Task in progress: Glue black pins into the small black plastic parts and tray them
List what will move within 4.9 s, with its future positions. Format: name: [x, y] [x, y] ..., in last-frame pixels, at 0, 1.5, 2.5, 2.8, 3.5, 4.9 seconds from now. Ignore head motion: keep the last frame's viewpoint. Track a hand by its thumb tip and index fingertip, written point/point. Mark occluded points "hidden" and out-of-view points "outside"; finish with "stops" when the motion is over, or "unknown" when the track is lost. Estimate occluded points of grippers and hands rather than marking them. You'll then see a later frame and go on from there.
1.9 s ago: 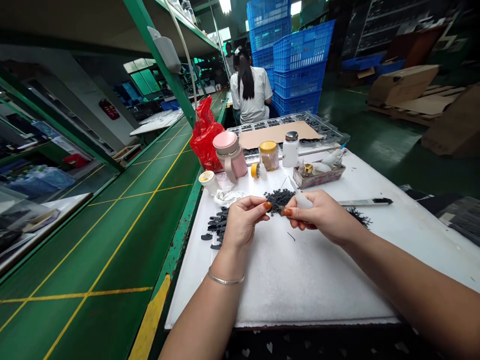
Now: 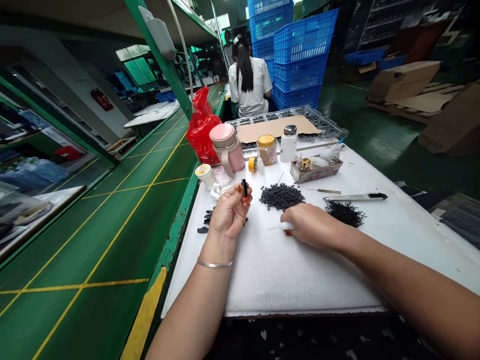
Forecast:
small white glue bottle: [287, 226] [297, 202] [303, 192] [315, 182] [307, 190] [305, 190]
small black plastic part: [245, 188] [277, 202] [280, 199] [292, 197] [288, 206] [285, 205]
left hand: [247, 189]/[246, 187] [280, 202]/[273, 199] [279, 203]/[276, 202] [270, 195]/[269, 192] [264, 210]/[270, 212] [270, 222]/[277, 224]
right hand: [294, 229]/[292, 234] [295, 203]/[290, 198] [282, 203]/[285, 205] [291, 190]/[296, 196] [288, 202]/[296, 207] [284, 200]/[295, 206]

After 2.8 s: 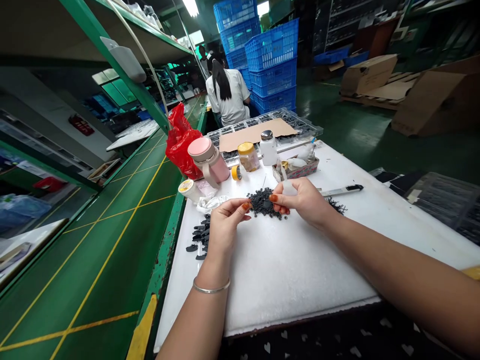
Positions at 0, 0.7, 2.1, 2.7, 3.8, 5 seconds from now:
small white glue bottle: [289, 187] [283, 196] [281, 196] [282, 195] [278, 186] [280, 196]
small black plastic part: [270, 205] [267, 214] [265, 213] [266, 213] hidden hidden
left hand: [251, 205]/[250, 202] [251, 219]/[257, 220] [258, 230]/[265, 231] [259, 226]/[266, 224] [250, 208]/[249, 202] [246, 210]/[248, 203]
right hand: [266, 199]/[274, 203] [265, 211]/[276, 213] [263, 209]/[275, 213] [263, 210]/[274, 212] [272, 191]/[266, 183] [270, 201]/[274, 197]

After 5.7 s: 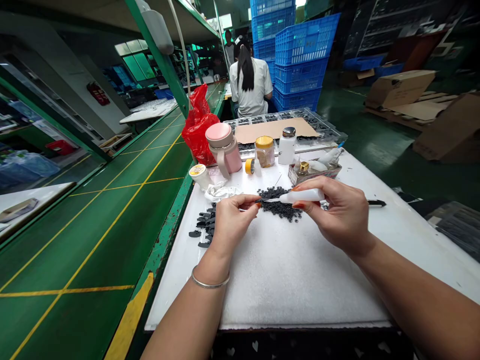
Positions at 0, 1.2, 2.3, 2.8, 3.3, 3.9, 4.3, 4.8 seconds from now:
small white glue bottle: [306, 196] [306, 196] [312, 188] [310, 191] [300, 209] [309, 201] stops
left hand: [260, 205]/[261, 199] [259, 204]/[261, 198] [260, 205]/[261, 198] [268, 209]/[266, 202] [278, 215]/[276, 211] [273, 209]/[270, 202] [270, 208]/[267, 204] [270, 211]/[265, 204]
right hand: [293, 200]/[297, 197] [293, 200]/[297, 197] [302, 191]/[304, 189] [287, 203]/[294, 190] [279, 210]/[278, 212] [282, 207]/[292, 217] stops

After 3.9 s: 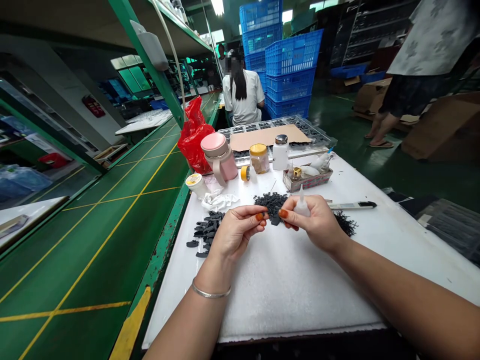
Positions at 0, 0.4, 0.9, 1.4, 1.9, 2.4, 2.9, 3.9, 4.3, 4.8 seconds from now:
small white glue bottle: [301, 207] [300, 209] [300, 209] [300, 211] [299, 213] [297, 214] [297, 213] [296, 218] [296, 233] [296, 247]
small black plastic part: [275, 219] [274, 221] [274, 221] [274, 223] [273, 226] [272, 227] [272, 227] [272, 232] [276, 255] [273, 256]
thin black pin: hidden hidden hidden hidden [267, 220] [267, 222] [268, 223] [268, 225] [269, 250] [267, 253]
left hand: [268, 216]/[265, 209] [266, 215]/[263, 211] [265, 218]/[260, 212] [266, 219]/[260, 215] [268, 221]/[260, 216] [269, 221]/[261, 215] [270, 222]/[263, 217] [272, 232]/[262, 225] [273, 258]/[262, 245] [270, 261]/[259, 248]
right hand: [276, 214]/[287, 222] [275, 217]/[285, 225] [275, 217]/[285, 225] [274, 220]/[285, 227] [272, 222]/[282, 229] [272, 223]/[282, 231] [271, 223]/[282, 230] [272, 230]/[284, 236] [278, 257]/[288, 259] [275, 252]/[280, 262]

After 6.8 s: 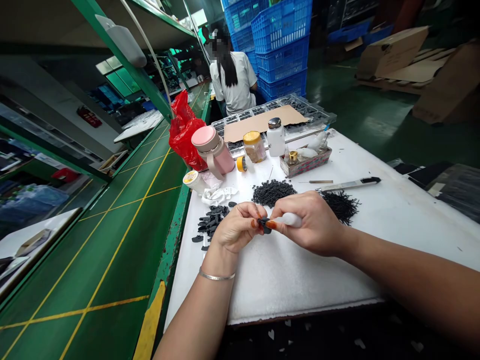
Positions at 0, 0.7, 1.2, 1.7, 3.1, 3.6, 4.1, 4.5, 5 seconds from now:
small white glue bottle: [291, 220] [285, 212] [287, 226] [292, 219] [294, 209] [293, 206] [290, 206] [291, 205] [292, 209]
small black plastic part: [265, 226] [270, 236] [268, 237] [265, 230] [268, 225] stops
left hand: [261, 224]/[254, 221] [264, 236]/[256, 229] [263, 238]/[256, 232] [260, 227]/[256, 224] [264, 221]/[259, 217] [266, 222]/[259, 216] stops
right hand: [272, 224]/[276, 230] [270, 234]/[280, 236] [272, 232]/[276, 242] [268, 225]/[279, 235] [266, 223]/[285, 230] [265, 220]/[284, 228] [264, 219]/[281, 228] [264, 218]/[282, 227] [264, 222]/[285, 229]

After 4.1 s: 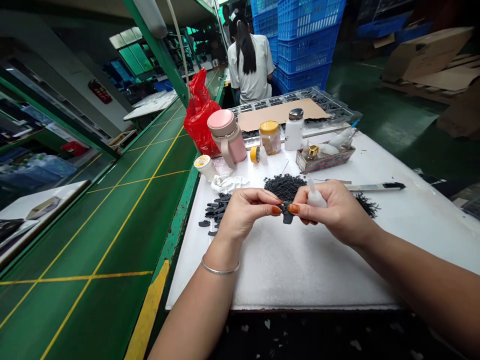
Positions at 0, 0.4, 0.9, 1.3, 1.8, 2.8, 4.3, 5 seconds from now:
small white glue bottle: [316, 198] [316, 197] [315, 202] [314, 203] [308, 209] [310, 196] [312, 196] [310, 192]
small black plastic part: [287, 213] [286, 213] [287, 214] [289, 223] [292, 234] [286, 216] [282, 195] [281, 193]
left hand: [284, 212]/[278, 204] [284, 212]/[278, 204] [288, 213]/[278, 207] [290, 223]/[277, 218] [291, 235]/[276, 221] [284, 216]/[271, 205] [283, 201]/[278, 193] [283, 198]/[279, 187]
right hand: [286, 209]/[300, 220] [286, 208]/[300, 219] [284, 212]/[303, 222] [288, 221]/[304, 226] [288, 232]/[302, 232] [287, 214]/[296, 219] [282, 202]/[289, 209] [284, 201]/[289, 207]

